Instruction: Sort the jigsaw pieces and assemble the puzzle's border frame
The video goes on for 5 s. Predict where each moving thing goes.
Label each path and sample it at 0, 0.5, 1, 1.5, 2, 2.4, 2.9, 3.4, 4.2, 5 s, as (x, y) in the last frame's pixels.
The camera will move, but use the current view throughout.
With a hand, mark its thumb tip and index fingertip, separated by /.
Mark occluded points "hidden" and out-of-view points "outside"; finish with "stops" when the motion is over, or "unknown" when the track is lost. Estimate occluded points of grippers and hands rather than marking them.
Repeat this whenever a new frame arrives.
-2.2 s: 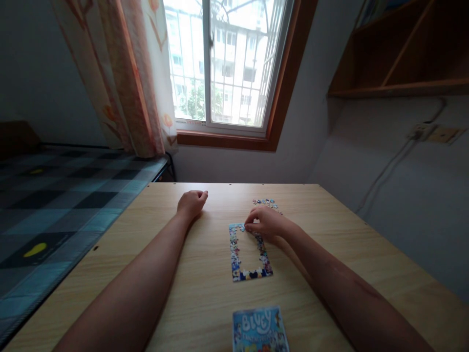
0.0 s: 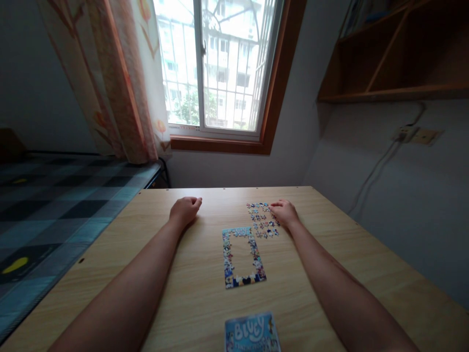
blue and white jigsaw piece: (269, 209) (270, 209) (274, 206) (277, 202) (239, 224) (233, 229) (232, 229) (233, 229) (232, 234) (237, 231)

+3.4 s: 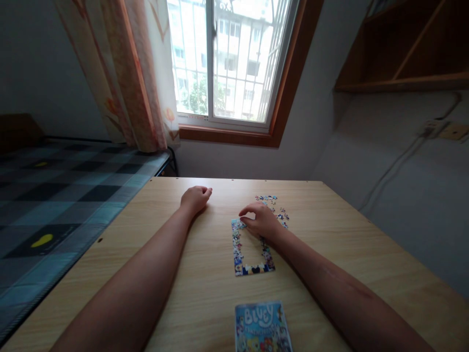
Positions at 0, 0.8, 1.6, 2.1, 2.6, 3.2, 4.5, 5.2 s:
left hand: (211, 190)/(208, 200) (212, 189)/(208, 200) (211, 190)/(208, 201) (211, 190)/(207, 201) (212, 191)/(208, 201) (214, 194)/(210, 201) (213, 193)/(210, 200) (209, 195)/(201, 189)
right hand: (242, 219)/(239, 219) (241, 223)/(233, 213) (247, 221)/(245, 220) (244, 226)/(243, 225) (246, 224)/(245, 223) (243, 225)/(241, 224) (303, 195)/(309, 189) (301, 209)/(305, 204)

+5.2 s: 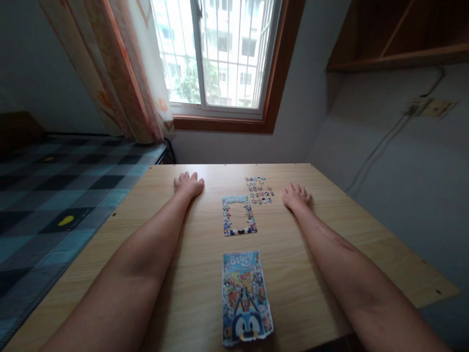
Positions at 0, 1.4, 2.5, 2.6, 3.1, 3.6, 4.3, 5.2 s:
dark blue patterned jigsaw piece: (256, 180) (256, 180) (256, 180) (256, 180) (254, 179) (255, 179) (258, 170) (228, 198)
left hand: (203, 179)/(196, 174) (208, 193)/(205, 188) (207, 194)/(206, 189) (207, 194)/(206, 189) (207, 195)/(205, 189) (207, 195)/(205, 189) (207, 195)/(205, 190) (220, 203)/(222, 196)
right hand: (286, 188)/(290, 184) (282, 177)/(285, 175) (257, 177)/(255, 176) (256, 178)/(254, 177) (255, 181)/(253, 179) (255, 181)/(255, 178) (255, 168)/(257, 171) (231, 201)/(227, 199)

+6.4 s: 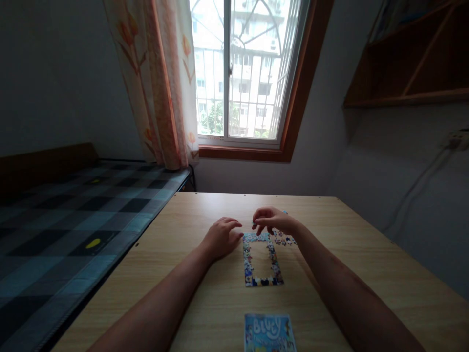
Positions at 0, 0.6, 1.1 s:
dark blue patterned jigsaw piece: (254, 226) (249, 232) (247, 232)
right hand: (255, 224)/(254, 224) (253, 238)/(252, 227) (251, 225)/(254, 225)

